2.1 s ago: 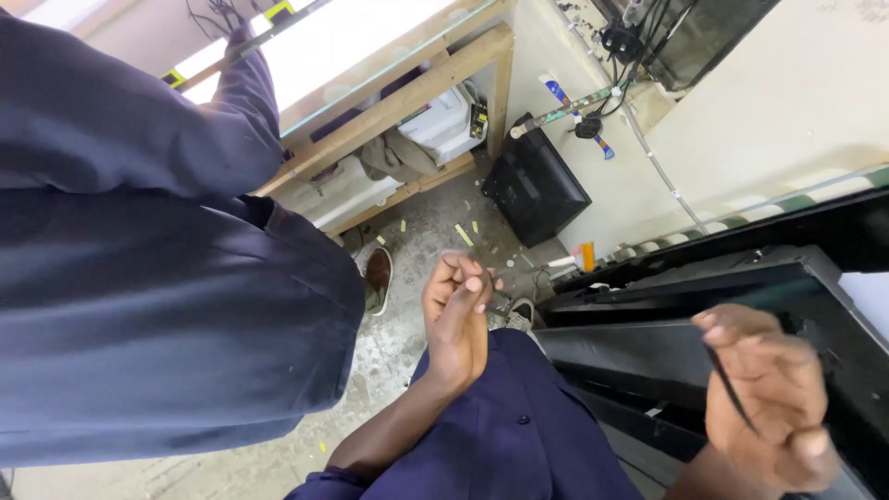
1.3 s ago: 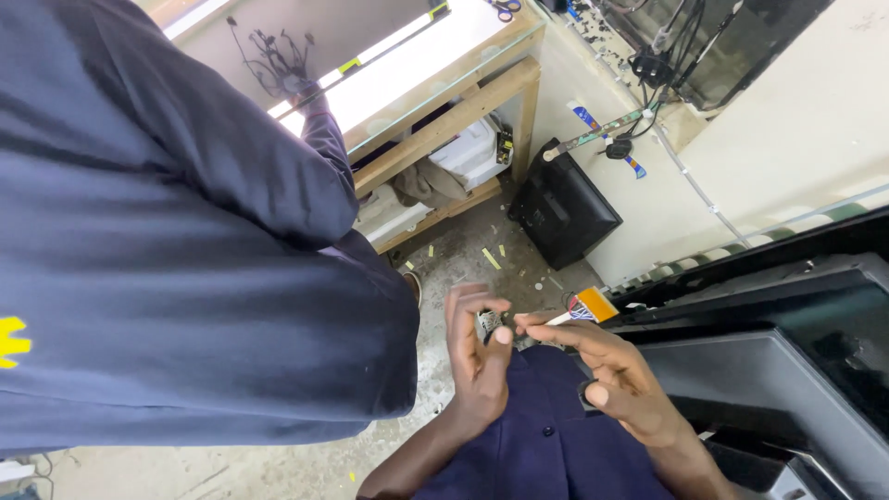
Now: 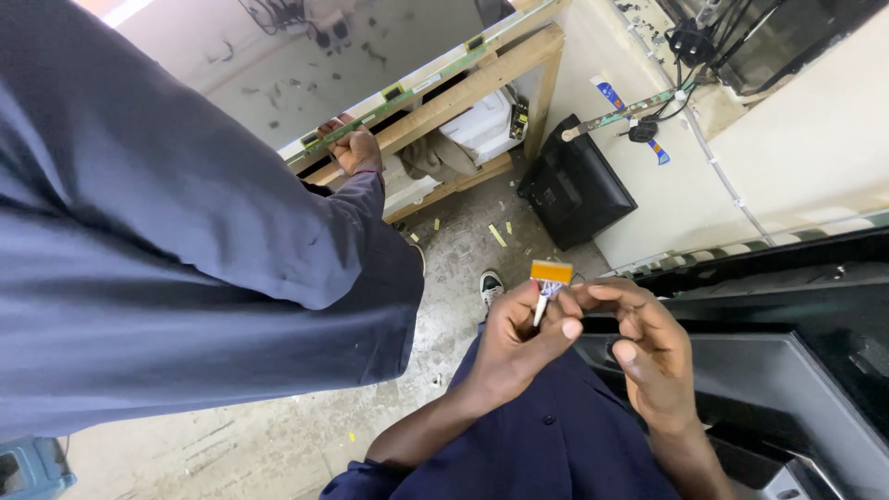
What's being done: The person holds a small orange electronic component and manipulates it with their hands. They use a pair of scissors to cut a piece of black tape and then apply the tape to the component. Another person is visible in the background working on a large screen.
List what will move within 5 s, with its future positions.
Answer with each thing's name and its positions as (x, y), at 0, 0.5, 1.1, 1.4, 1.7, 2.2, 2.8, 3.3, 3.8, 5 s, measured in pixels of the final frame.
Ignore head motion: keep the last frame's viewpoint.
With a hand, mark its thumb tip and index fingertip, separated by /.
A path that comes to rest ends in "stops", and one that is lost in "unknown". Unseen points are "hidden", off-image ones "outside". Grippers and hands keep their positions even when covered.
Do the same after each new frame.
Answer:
cable with orange connector: (550, 276) (573, 294) (557, 294) (561, 301) (555, 294) (550, 279) (586, 301) stops
strip of black tape: (614, 350) (601, 349) (593, 332) (589, 347) (591, 342) (601, 325) (585, 323) stops
left hand: (578, 321)/(571, 325) (601, 325)/(592, 338) (584, 318)/(580, 331) (584, 331)/(586, 335) (588, 327)/(591, 329) (539, 296)/(558, 286) (559, 307)/(583, 296) (554, 308)/(588, 313) (552, 311)/(577, 328) (552, 311)/(579, 316)
right hand: (620, 343)/(595, 293) (606, 339)/(594, 296) (636, 307)/(569, 312) (590, 321)/(579, 358) (588, 335)/(580, 349) (622, 338)/(621, 340) (596, 333)/(606, 336) (592, 324)/(602, 331) (590, 325)/(602, 331) (595, 332)/(610, 333)

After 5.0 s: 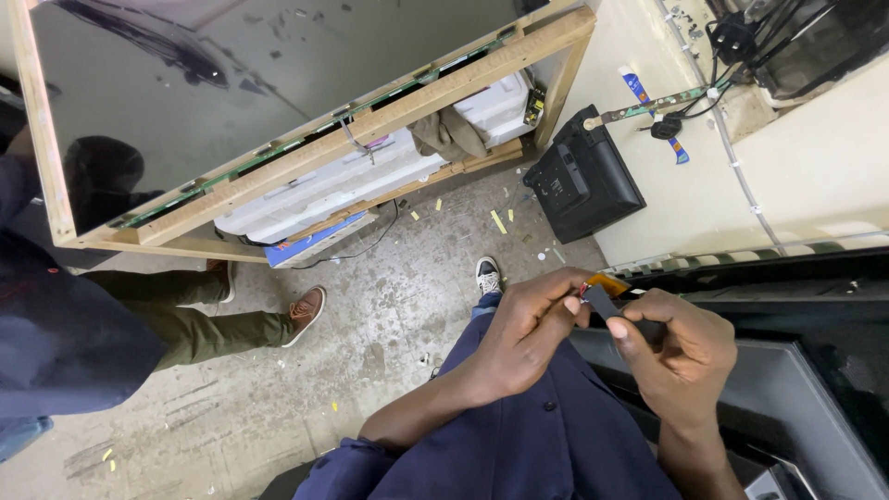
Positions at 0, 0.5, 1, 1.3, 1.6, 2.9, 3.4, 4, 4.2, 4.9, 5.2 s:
left hand: (577, 293)/(601, 301) (578, 297)/(608, 291) (583, 297)/(600, 287) (583, 296)/(597, 287) (584, 297)/(595, 288) (581, 292)/(584, 301) (579, 292)/(580, 306) (577, 297)/(579, 308) (578, 299)/(581, 311) (578, 293)/(578, 298) (578, 293)/(579, 296)
right hand: (612, 320)/(627, 322) (608, 309)/(619, 313) (606, 309)/(615, 314) (606, 307)/(617, 314) (605, 307)/(613, 312) (602, 307)/(610, 318) (602, 306)/(608, 314) (603, 308)/(609, 323) stops

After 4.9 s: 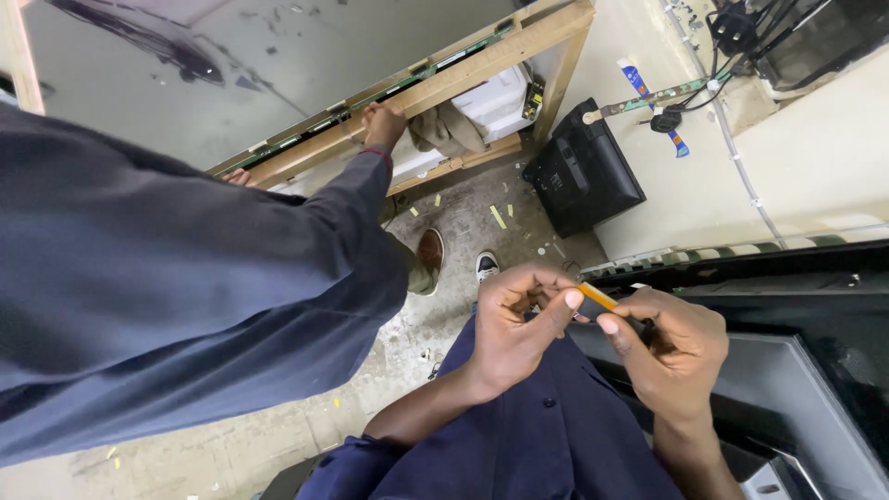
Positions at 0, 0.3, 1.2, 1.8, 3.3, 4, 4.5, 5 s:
cable with orange connector: (596, 296) (595, 296) (595, 298) (590, 290) (614, 298) (602, 289) stops
strip of black tape: (594, 310) (595, 310) (605, 313) (632, 295) (601, 302) (594, 300) stops
left hand: (578, 290)/(578, 296) (578, 291)/(579, 294) (595, 306)/(585, 306) (590, 297)/(576, 296) (591, 291)/(598, 280) (577, 285)/(578, 273) (583, 289)/(585, 281) (590, 301)/(592, 282)
right hand: (604, 315)/(610, 324) (606, 320)/(610, 322) (609, 316)/(609, 310) (641, 295)/(633, 261) (612, 327)/(607, 318) (607, 319)/(616, 297) (608, 317)/(611, 311) (605, 313)/(612, 313)

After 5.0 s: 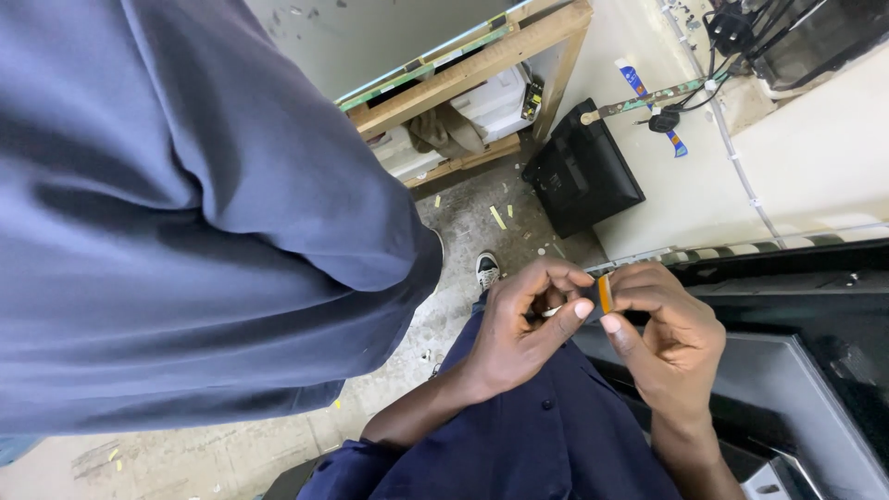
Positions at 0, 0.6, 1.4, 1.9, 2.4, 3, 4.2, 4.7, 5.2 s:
cable with orange connector: (603, 294) (586, 294) (579, 284) (576, 286) (575, 290) (574, 291) (575, 291) (575, 300) (586, 308)
strip of black tape: (592, 299) (592, 304) (581, 298) (576, 299) (576, 299) (576, 299) (576, 299) (578, 306) (577, 310)
left hand: (587, 302)/(589, 282) (584, 306)/(591, 292) (563, 289)/(574, 298) (556, 286)/(576, 286) (554, 291)/(574, 283) (554, 292)/(571, 289) (553, 294)/(571, 289) (564, 307)/(573, 285) (600, 331)/(580, 288)
right hand: (601, 314)/(609, 314) (591, 309)/(600, 305) (589, 305)/(602, 298) (587, 304)/(599, 293) (588, 303)/(597, 299) stops

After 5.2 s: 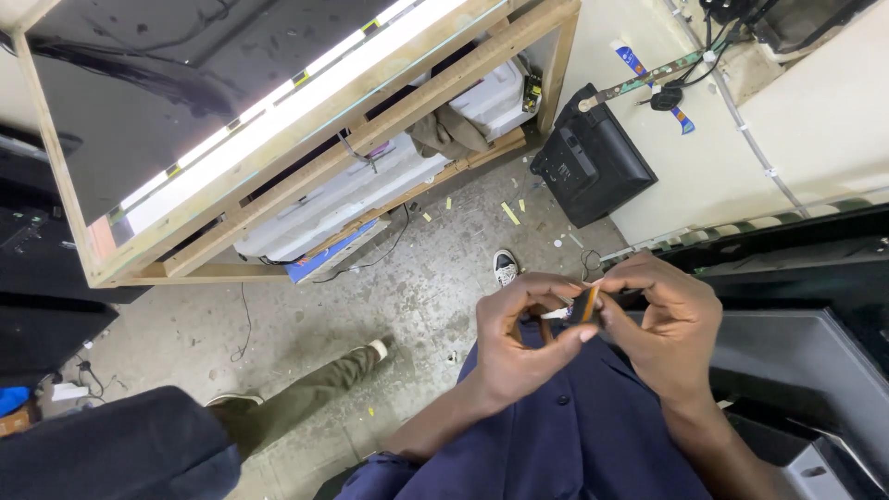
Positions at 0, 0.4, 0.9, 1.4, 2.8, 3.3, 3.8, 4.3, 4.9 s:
cable with orange connector: (588, 304) (571, 291) (572, 290) (575, 294) (569, 296) (566, 292) (574, 299) (569, 309) (564, 315)
strip of black tape: (579, 307) (575, 297) (590, 289) (577, 301) (571, 306) (572, 302) (585, 304) (587, 355) (629, 324)
left hand: (603, 326)/(578, 284) (563, 293)/(568, 288) (557, 287)/(566, 286) (570, 298)/(576, 298) (560, 291)/(557, 293) (555, 288)/(554, 288) (573, 314)/(572, 305) (564, 309)/(558, 303) (577, 323)/(577, 313)
right hand: (593, 292)/(601, 288) (582, 298)/(594, 290) (594, 288)/(601, 248) (579, 302)/(581, 297) (577, 313)/(587, 307) (575, 306)/(583, 291) (581, 304)/(595, 298) (570, 340)/(575, 336) (593, 333)/(608, 324)

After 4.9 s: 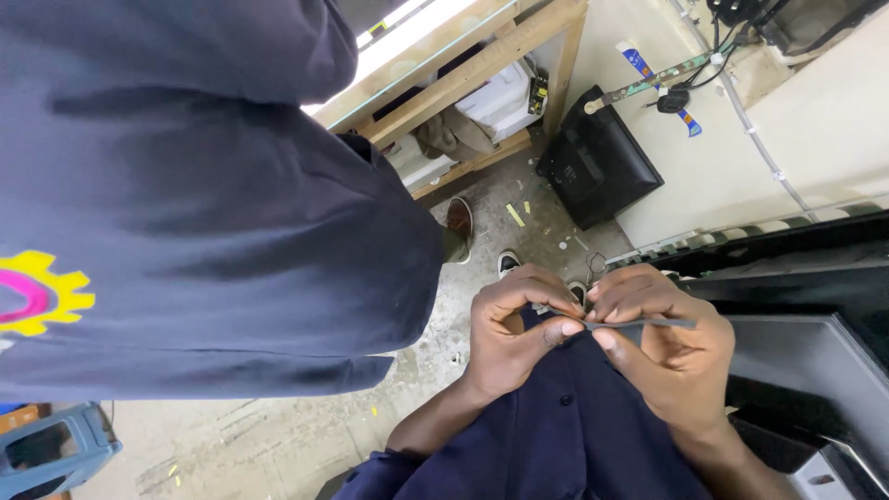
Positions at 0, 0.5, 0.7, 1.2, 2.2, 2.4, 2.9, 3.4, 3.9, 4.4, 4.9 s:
cable with orange connector: (567, 314) (582, 296) (581, 292) stops
strip of black tape: (632, 324) (627, 316) (623, 315) (608, 319) (600, 294) (589, 304) (576, 304) (574, 299) (578, 301) (578, 299) (572, 296)
left hand: (580, 322)/(580, 312) (582, 315)/(578, 281) (581, 310)/(576, 285) (548, 309)/(577, 259) (566, 296)/(570, 284) (567, 300)/(571, 288) (575, 305)/(578, 278) (573, 303)/(576, 273) (577, 312)/(591, 261) (568, 304)/(591, 269) (564, 296)/(586, 269)
right hand: (596, 332)/(611, 324) (605, 319)/(607, 311) (599, 318)/(597, 309) (587, 323)/(584, 313) (594, 323)/(627, 251) (598, 322)/(597, 288) (600, 316)/(601, 318) (594, 319)/(592, 315) (588, 312)/(586, 303) (585, 305)/(593, 289) (578, 301)/(582, 294)

